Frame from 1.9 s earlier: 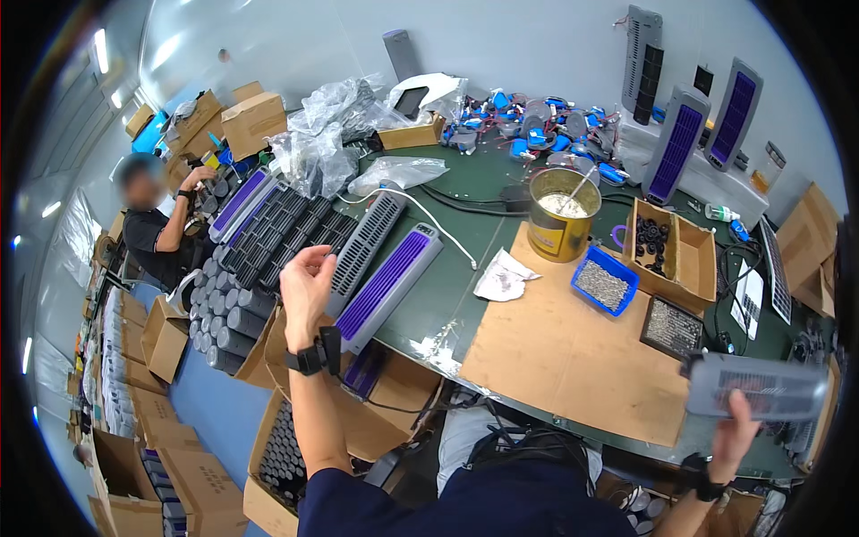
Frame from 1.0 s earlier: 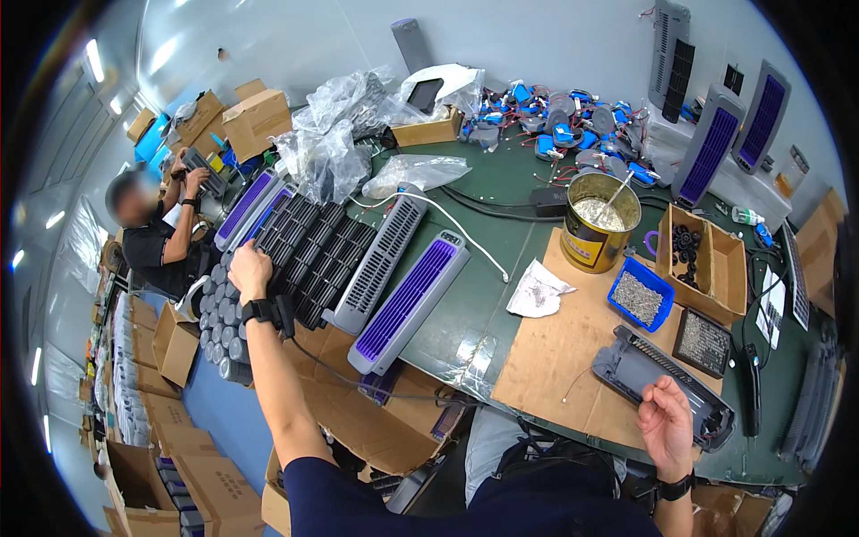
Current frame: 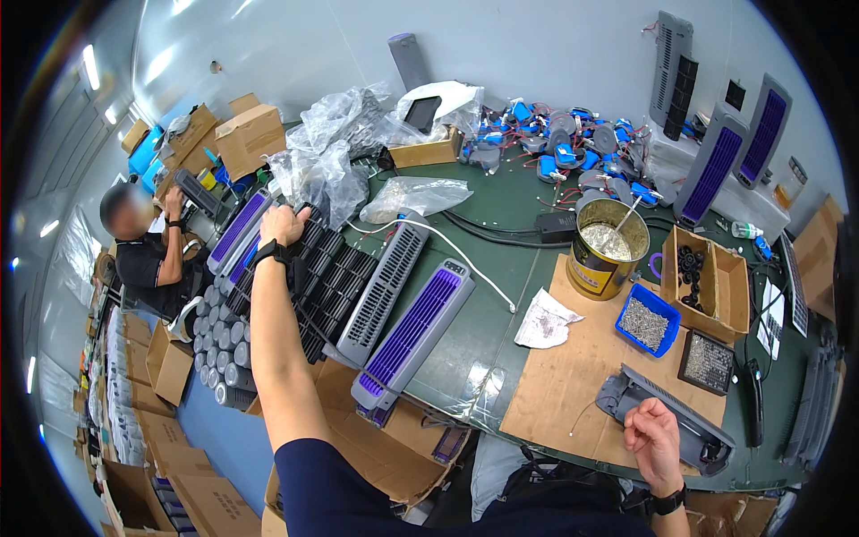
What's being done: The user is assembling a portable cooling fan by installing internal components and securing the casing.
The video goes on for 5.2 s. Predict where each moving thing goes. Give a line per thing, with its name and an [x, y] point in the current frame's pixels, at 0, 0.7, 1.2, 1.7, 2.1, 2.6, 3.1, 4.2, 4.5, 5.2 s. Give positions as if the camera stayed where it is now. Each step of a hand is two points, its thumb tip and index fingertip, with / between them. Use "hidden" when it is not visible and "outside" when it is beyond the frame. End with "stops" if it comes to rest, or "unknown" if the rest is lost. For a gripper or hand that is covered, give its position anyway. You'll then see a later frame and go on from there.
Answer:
gray fan housing shell: [674, 419] [674, 419] [674, 419] [674, 419] [662, 424] [622, 439] [626, 447] [628, 432] [620, 429] [628, 421]
black cylindrical fan impeller: [285, 222] [277, 184] [648, 414] [659, 445] [677, 435] [655, 433] [660, 432] [642, 421] [656, 423] [645, 422]
left hand: [309, 215]/[293, 211] [292, 188]/[269, 168] [530, 388]/[520, 321] [643, 470]/[683, 449] [646, 453]/[686, 424] [622, 447]/[638, 418] [622, 451]/[640, 428] [624, 451]/[646, 432] [642, 427]/[644, 419] [571, 364]/[540, 365]
right hand: [639, 414]/[645, 411] [637, 416]/[641, 414] [647, 453]/[680, 378] [669, 476]/[680, 438] [688, 479]/[715, 430] [654, 475]/[676, 422] [650, 478]/[673, 427] [645, 480]/[668, 434] [647, 484]/[673, 433] [684, 429]/[669, 439]

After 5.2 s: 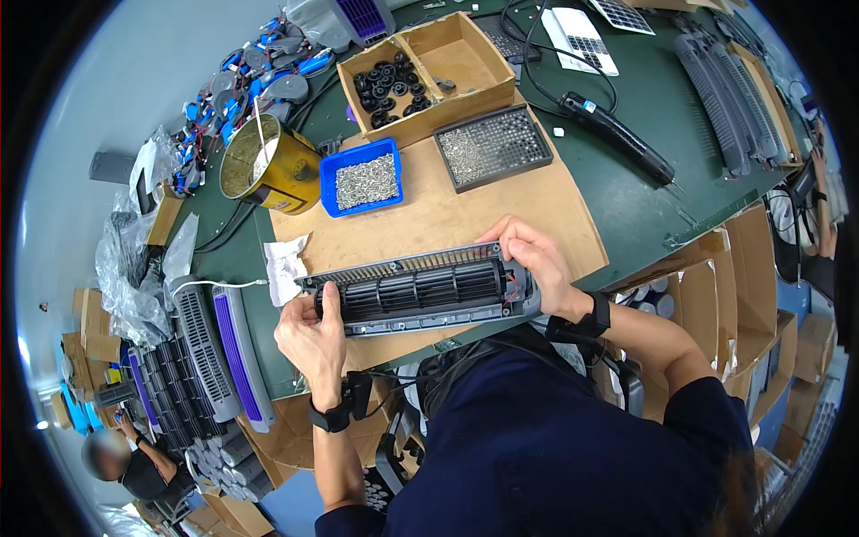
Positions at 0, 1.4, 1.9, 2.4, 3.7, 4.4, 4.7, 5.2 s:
gray fan housing shell: [423, 291] [421, 301] [433, 296] [434, 299] [447, 293] [457, 283] [437, 294] [420, 298]
black cylindrical fan impeller: [419, 291] [424, 296] [429, 288] [427, 293] [436, 287] [443, 285] [443, 285] [412, 293]
small black round bearing: hidden [365, 223] [326, 312] [356, 309] [371, 296] [358, 302] hidden hidden
small gray retaining bracket: [446, 85] hidden hidden hidden hidden [453, 53] [356, 205] [317, 314]
left hand: [330, 284]/[314, 306] [382, 297]/[338, 261] [325, 316]/[321, 296] [359, 322]/[347, 302] [367, 300]/[366, 295] [342, 293]/[343, 295] [342, 294]/[338, 276] [320, 314]/[309, 288]
right hand: [514, 244]/[510, 262] [383, 235]/[361, 220] [448, 302]/[438, 268] [453, 306]/[440, 269] [458, 299]/[447, 266] [455, 61]/[450, 50] [376, 204]/[358, 188] [429, 317]/[351, 250]

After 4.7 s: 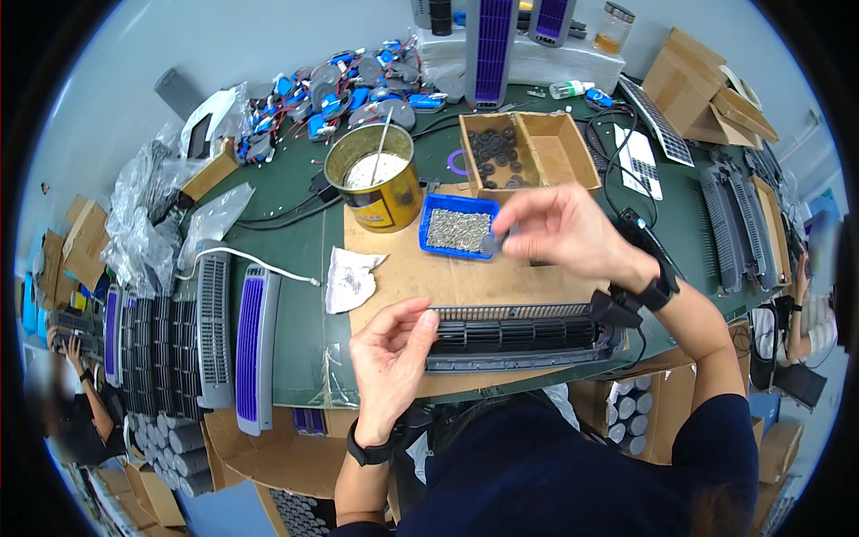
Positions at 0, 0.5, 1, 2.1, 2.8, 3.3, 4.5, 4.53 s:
gray fan housing shell: [517, 340] [495, 340] [500, 346] [514, 334] [514, 334] [511, 351] [522, 332] [523, 333]
black cylindrical fan impeller: [514, 336] [494, 335] [494, 340] [507, 338] stops
small gray retaining bracket: [491, 244] [404, 330] [420, 332] [423, 334] [423, 334] [423, 334] [428, 310] [430, 309]
left hand: [433, 318]/[428, 301] [403, 330]/[396, 303] [420, 341]/[412, 329] [411, 281]/[399, 261] [438, 224]/[435, 222] [404, 333]/[409, 323] [421, 315]/[421, 294] [423, 315]/[422, 293]
right hand: [506, 251]/[494, 232] [496, 359]/[456, 282] [518, 371]/[474, 299] [489, 280]/[481, 256] [478, 227]/[469, 224] [439, 313]/[429, 309] [450, 285]/[439, 277] [450, 285]/[439, 277]

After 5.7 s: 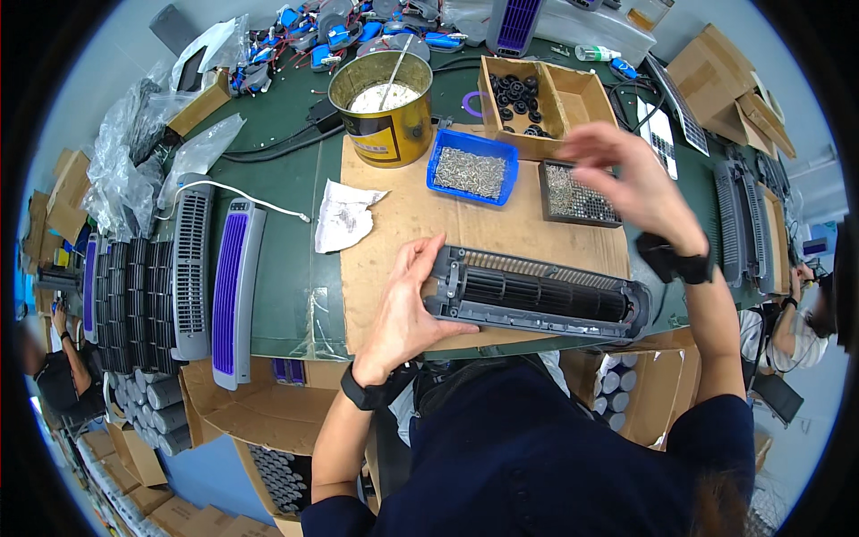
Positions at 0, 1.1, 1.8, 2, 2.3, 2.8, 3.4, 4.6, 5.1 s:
gray fan housing shell: [534, 295] [536, 306] [518, 310] [517, 310] [521, 307] [515, 305] [503, 285] [546, 287] [546, 287]
black electric screwdriver: hidden [607, 184] [550, 189] [546, 193] [553, 189] [575, 231] [553, 322] [664, 239] [664, 239]
left hand: [473, 331]/[443, 231] [470, 290]/[447, 242] [474, 294]/[448, 243] [476, 295]/[456, 244] [478, 298]/[451, 241] [491, 342]/[479, 270] [486, 332]/[475, 283] [428, 399]/[416, 371] [564, 448]/[628, 369]
right hand: [580, 179]/[569, 146] [701, 223]/[540, 147] [614, 217]/[475, 186] [604, 222]/[468, 202] [625, 213]/[477, 181] [683, 276]/[519, 208] [461, 295]/[470, 304] [685, 200]/[689, 157] unknown

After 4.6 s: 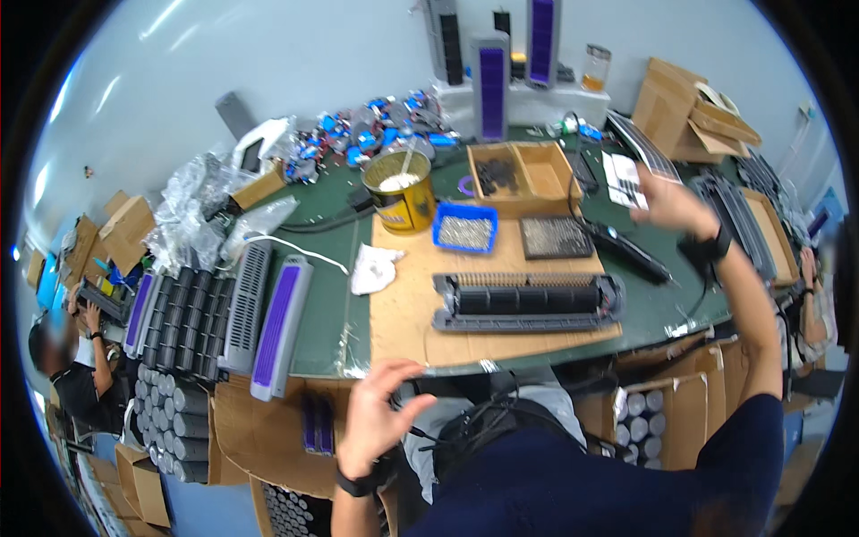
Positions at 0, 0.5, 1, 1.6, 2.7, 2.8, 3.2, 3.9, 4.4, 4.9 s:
black cable bundle: [497, 416] [497, 416] [524, 414] [457, 388] [490, 311] [495, 315] [491, 341] [488, 322] [491, 330] [499, 318]
gray base with blue battery: hidden hidden hidden hidden hidden hidden hidden [350, 81] [350, 81] [372, 93]
left hand: [433, 400]/[422, 372] [554, 422]/[577, 318] [420, 438]/[471, 417] [326, 264]/[369, 257] [344, 229]/[357, 213] [343, 229]/[357, 214] [340, 221]/[376, 224] [353, 215]/[373, 211] [356, 212]/[381, 211] [364, 202]/[388, 202]

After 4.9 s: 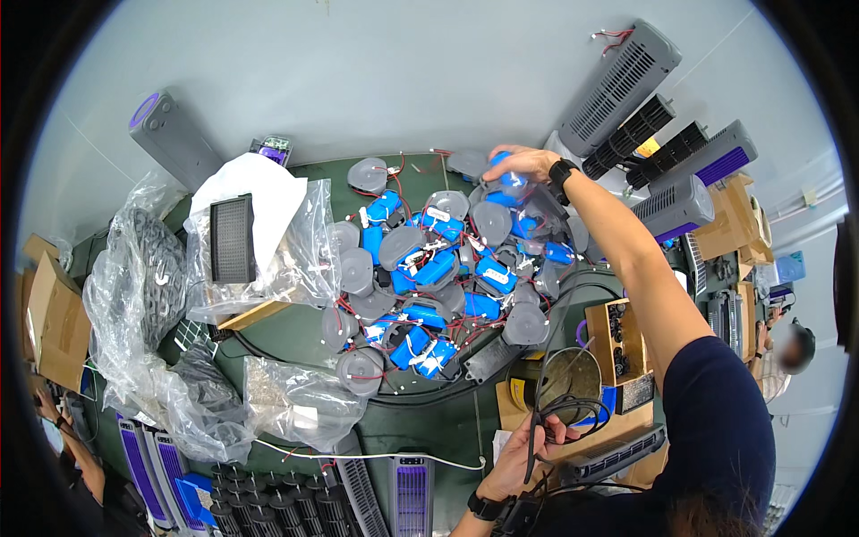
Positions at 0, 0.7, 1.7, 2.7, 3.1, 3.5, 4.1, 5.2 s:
black cable bundle: [564, 420] [593, 430] [618, 461] [614, 465] [612, 463] [627, 457] [618, 444] [689, 413]
gray base with blue battery: [507, 175] [428, 290] [421, 354] stops
gray plastic base cap: hidden [586, 234] [526, 206] [538, 203] [545, 220] hidden hidden [639, 266]
gray base with blue battery and red wires: hidden hidden hidden [539, 231] [539, 231] [539, 231] [530, 221] [656, 417]
left hand: [539, 429]/[559, 420] [555, 445]/[571, 433] [575, 458]/[591, 449] [569, 462]/[585, 450] [568, 464]/[581, 451] [586, 462]/[596, 451] [577, 452]/[586, 443] [558, 409]/[505, 372]
right hand: [484, 178]/[490, 160] [426, 330]/[400, 294] [524, 228]/[549, 215] [543, 193]/[542, 172] [550, 221]/[541, 197] [551, 226]/[539, 208] [489, 224]/[475, 197] [569, 390]/[560, 374]

